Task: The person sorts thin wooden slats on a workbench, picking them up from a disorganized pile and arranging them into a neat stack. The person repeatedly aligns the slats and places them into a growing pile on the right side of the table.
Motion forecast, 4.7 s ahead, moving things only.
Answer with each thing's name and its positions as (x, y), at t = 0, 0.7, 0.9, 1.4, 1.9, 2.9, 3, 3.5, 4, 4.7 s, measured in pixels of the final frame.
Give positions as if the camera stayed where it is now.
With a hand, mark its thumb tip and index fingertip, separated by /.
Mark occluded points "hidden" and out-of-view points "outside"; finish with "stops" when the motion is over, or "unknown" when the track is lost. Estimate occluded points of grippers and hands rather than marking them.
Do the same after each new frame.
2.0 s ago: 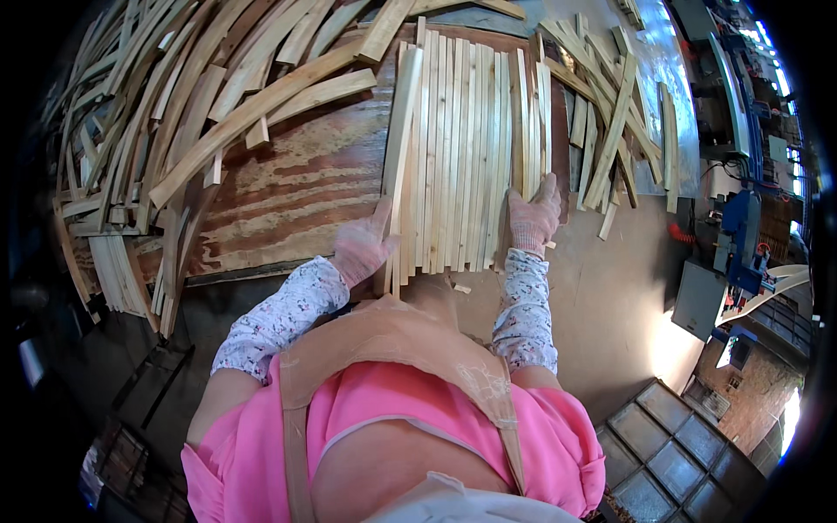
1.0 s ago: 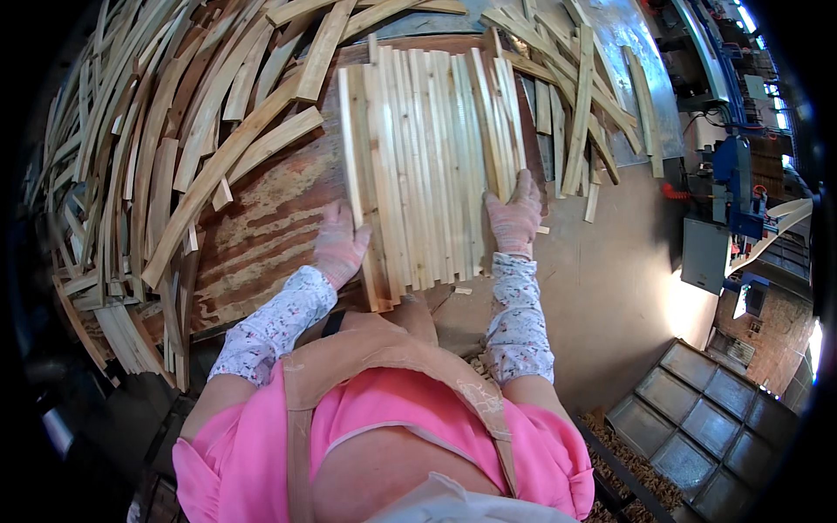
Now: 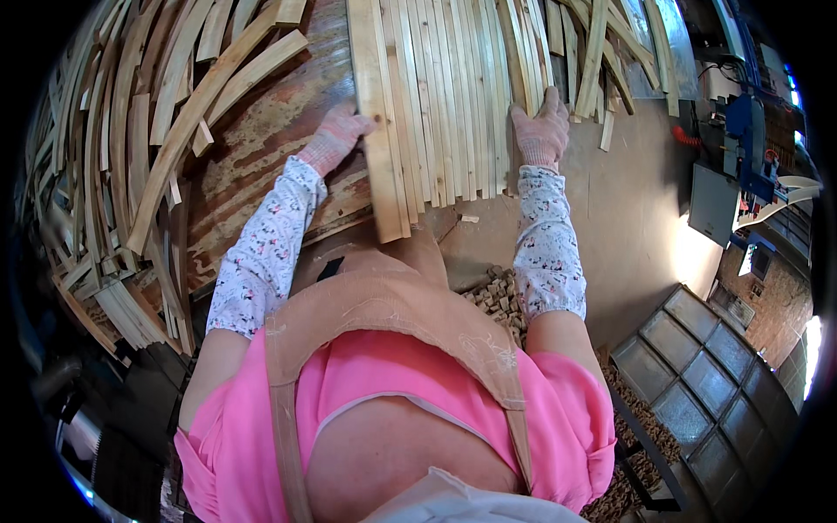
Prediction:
flat tan wooden slat: (293, 10) (293, 10) outside (307, 87) (306, 116) (310, 160) (313, 99) (470, 82) (579, 19) hidden
flat yellowish wooden slat: hidden hidden hidden (337, 77) (357, 102) stops
left hand: (372, 123)/(376, 111) (337, 14)/outside (290, 5)/outside (327, 165)/(326, 149) (310, 205)/(318, 193) (207, 178)/(236, 170) (178, 125)/(199, 103) (268, 80)/(270, 52) (250, 74)/(264, 46) (375, 175)/(360, 138)
right hand: (516, 108)/(554, 90) (521, 105)/(556, 91) (510, 91)/(544, 73) (334, 110)/(346, 102) (378, 141)/(388, 129) (414, 114)/(410, 73) (428, 121)/(440, 87) (477, 146)/(481, 138) (572, 88)/(579, 86) (427, 81)/(412, 77)

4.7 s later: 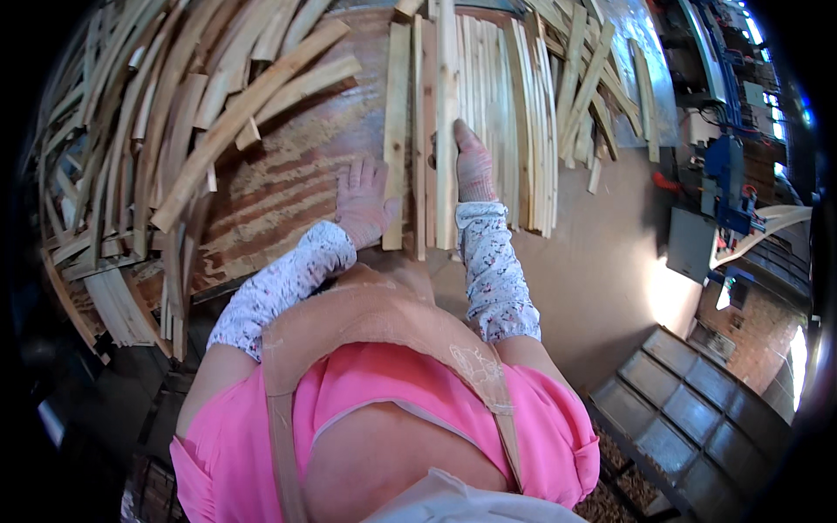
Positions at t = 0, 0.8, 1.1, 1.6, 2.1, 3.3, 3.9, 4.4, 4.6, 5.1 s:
flat yellowish wooden slat: (396, 133) (414, 136) (412, 131) (412, 131) (412, 131) hidden hidden hidden hidden hidden
knotty yellowish wooden slat: (446, 124) (472, 141) (465, 135) (475, 134) (537, 103) (591, 83) (591, 83) (591, 83) hidden hidden
long curved wooden slat: (242, 111) (242, 111) (242, 111) (295, 96) (406, 126) hidden hidden hidden hidden hidden
light wooden slat: (303, 86) (303, 86) (303, 86) (303, 86) (303, 86) (303, 86) (303, 86) (164, 20) hidden (325, 65)
straight wooden slat: hidden outside outside outside outside (442, 45) (383, 98) stops
left hand: (396, 202)/(385, 167) (402, 196)/(402, 170) (311, 165)/(311, 130) (260, 195)/(251, 160) (415, 186)/(391, 157) (370, 152)/(384, 147) (295, 131)/(293, 91) (193, 74)/(194, 51) (141, 8)/outside outside
right hand: (457, 122)/(441, 117) (484, 145)/(453, 136) (464, 156)/(443, 157) (474, 155)/(457, 145) (540, 120)/(538, 118) (427, 70)/(417, 71) (399, 173)/(416, 146) (391, 173)/(411, 147) (357, 146)/(377, 118) (319, 114)/(331, 81)

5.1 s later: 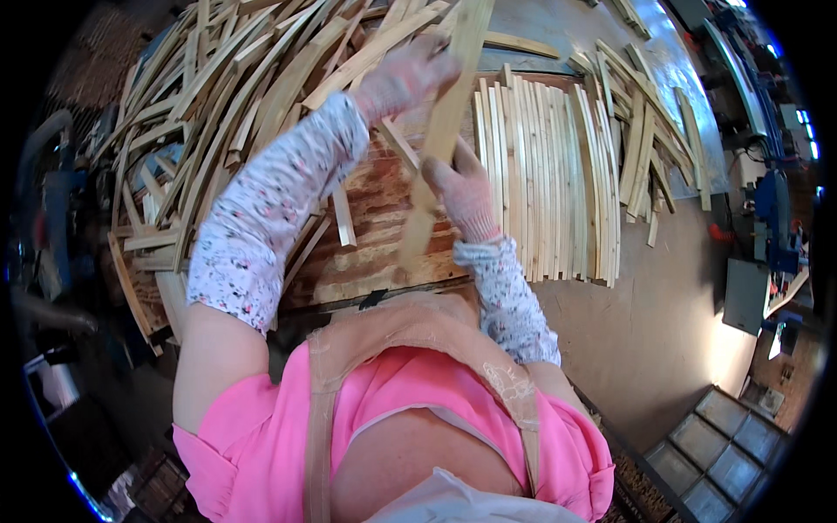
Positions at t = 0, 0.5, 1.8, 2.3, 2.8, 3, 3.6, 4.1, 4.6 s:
light wooden slat: (446, 124) (476, 158) hidden hidden hidden hidden hidden hidden hidden
pale wooden slat: (373, 55) (373, 55) (418, 38) (447, 141) hidden hidden hidden hidden hidden
greenish wooden slat: hidden hidden (371, 45) (378, 31) (484, 83) (532, 110) (575, 136) (582, 177) (582, 177)
slightly bowed wooden slat: (426, 55) (426, 55) (426, 55) (426, 55) (426, 55) (426, 55) (435, 42) (454, 138) (624, 131)
left hand: (451, 64)/(444, 48) (369, 140)/(368, 123) (412, 114)/(411, 97) (371, 85)/(367, 59) (435, 183)/(433, 156) (436, 156)/(433, 128) (403, 100)/(393, 79) (368, 141)/(389, 106) (336, 204)/(310, 176)
right hand: (431, 164)/(437, 138) (477, 219)/(496, 197) (457, 177)/(468, 164) (463, 221)/(477, 199) (458, 117)/(466, 119) (521, 156)/(528, 155) (581, 211)/(597, 196) (525, 169)/(533, 139) (606, 148)/(629, 135)

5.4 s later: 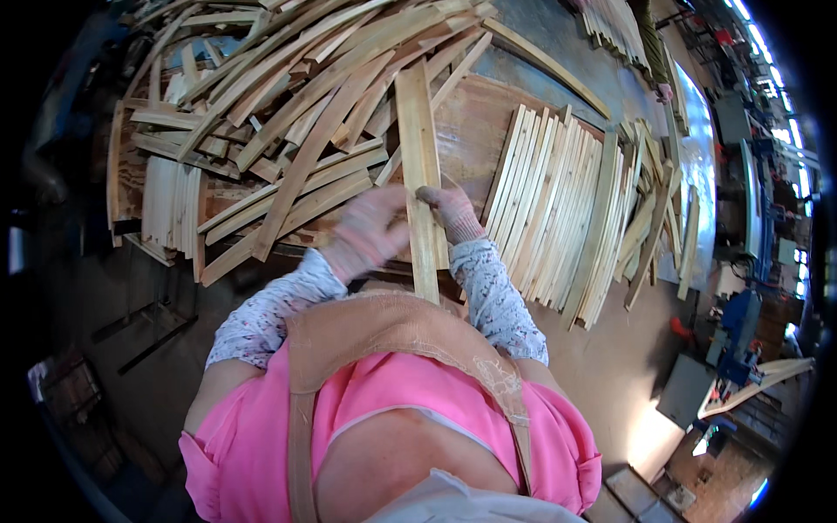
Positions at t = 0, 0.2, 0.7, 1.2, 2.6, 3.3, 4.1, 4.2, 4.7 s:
wide yellowish wooden slat: (420, 177) (465, 183) (481, 167) (507, 158) (500, 166) hidden hidden hidden hidden
long brownish wooden slat: (314, 144) (314, 144) (315, 150) (316, 156) (464, 184) (486, 178) hidden hidden hidden
bowed tan wooden slat: (290, 222) (290, 222) (290, 222) (290, 222) (310, 212) (445, 145) (459, 175) (459, 183) (459, 183)
reddish wooden slat: (447, 86) (447, 86) (447, 86) (447, 86) (447, 86) (447, 86) (447, 86) (447, 86) (436, 122)
left hand: (404, 235)/(401, 196) (314, 214)/(304, 178) (283, 245)/(275, 204) (268, 266)/(261, 233) (265, 251)/(271, 222) (422, 188)/(419, 171) (441, 227)/(441, 194) (439, 193)/(441, 171) (419, 139)/(431, 122)
right hand: (421, 203)/(423, 189) (463, 195)/(469, 182) (465, 206)/(488, 199) (487, 215)/(514, 203) (455, 214)/(473, 211) (475, 205)/(495, 203) (464, 205)/(491, 199) (462, 209)/(491, 202) (459, 210)/(489, 201)

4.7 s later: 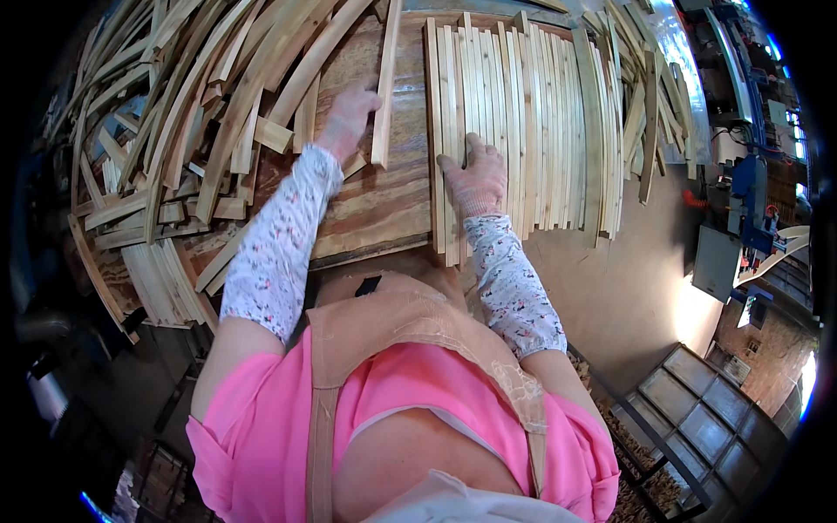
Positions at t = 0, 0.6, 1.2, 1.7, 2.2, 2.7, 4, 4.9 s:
reddish wooden slat: (387, 81) (432, 143) (432, 143) hidden hidden hidden hidden hidden
curved pale wooden slat: (263, 204) (263, 204) (330, 166) (399, 145) (447, 149) (383, 132) hidden hidden
curved yellowish wooden slat: (275, 213) (275, 213) (340, 175) (384, 151) (487, 159) (511, 153) (525, 136) (525, 136)
smooth beige wooden slat: (314, 59) (314, 59) (314, 59) (314, 59) (314, 59) (314, 59) (431, 97) hidden
left hand: (376, 103)/(382, 80) (381, 223)/(377, 189) (315, 200)/(309, 165) (379, 107)/(381, 102) (448, 137)/(457, 137) (403, 131)/(387, 127) (354, 67)/(347, 46) (395, 144)/(392, 137)
right hand: (446, 161)/(475, 140) (447, 160)/(478, 138) (452, 157)/(472, 138) (378, 189)/(389, 160) (503, 175)/(466, 180) (512, 174)/(502, 165) (426, 106)/(422, 107) (427, 113)/(421, 112)

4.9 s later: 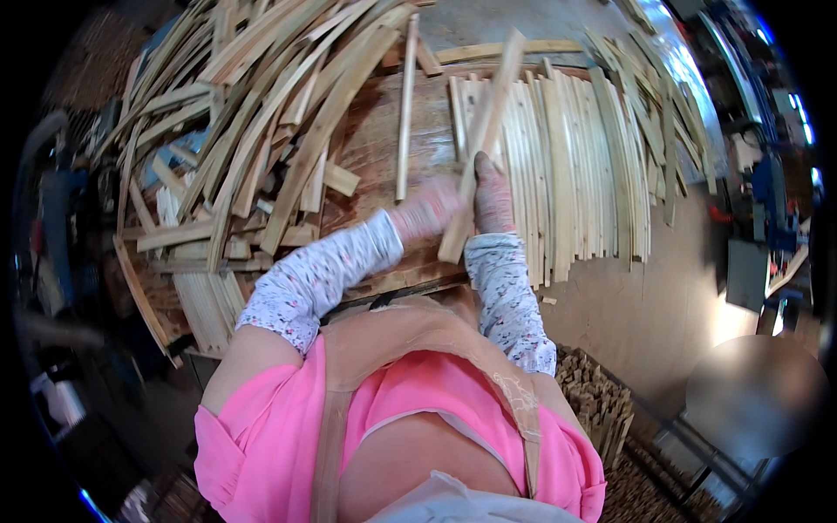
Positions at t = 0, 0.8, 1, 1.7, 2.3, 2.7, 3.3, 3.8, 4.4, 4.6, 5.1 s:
plain wooden slat: (483, 144) (449, 160) hidden hidden hidden hidden hidden hidden hidden hidden hidden
short wooden slat: (407, 105) (407, 105) (407, 105) (407, 105) (429, 179) (442, 182) hidden hidden hidden hidden hidden
long pale wooden slat: hidden (278, 106) (331, 123) (451, 159) (448, 167) (448, 167) hidden hidden hidden hidden hidden
long bowed wooden slat: (320, 131) (320, 131) (320, 131) (320, 131) (320, 131) (322, 127) (428, 175) (419, 180) hidden hidden hidden
flat beige wooden slat: hidden hidden hidden hidden hidden hidden (250, 171) (330, 181) (426, 173) (420, 160) hidden
tan wooden slat: hidden hidden hidden hidden hidden hidden hidden hidden (310, 75) (322, 104) (423, 184)
arched pale wooden slat: hidden hidden hidden hidden hidden hidden (307, 90) (307, 90) (307, 90) (307, 90) (324, 128)
left hand: (449, 190)/(445, 183) (256, 200)/(240, 176) (350, 247)/(334, 218) (434, 196)/(420, 158) (432, 277)/(422, 250) (296, 212)/(275, 184) (313, 201)/(290, 170) (345, 270)/(363, 254) (313, 113)/(302, 96) (332, 173)/(337, 170) (303, 166)/(301, 137)
right hand: (475, 161)/(468, 160) (424, 205)/(435, 179) (354, 156)/(353, 152) (463, 271)/(477, 251) (449, 241)/(473, 214) (440, 230)/(455, 197) (422, 219)/(436, 203) (361, 180)/(358, 175) (432, 230)/(449, 205) (400, 201)/(413, 181) (418, 265)/(431, 247)

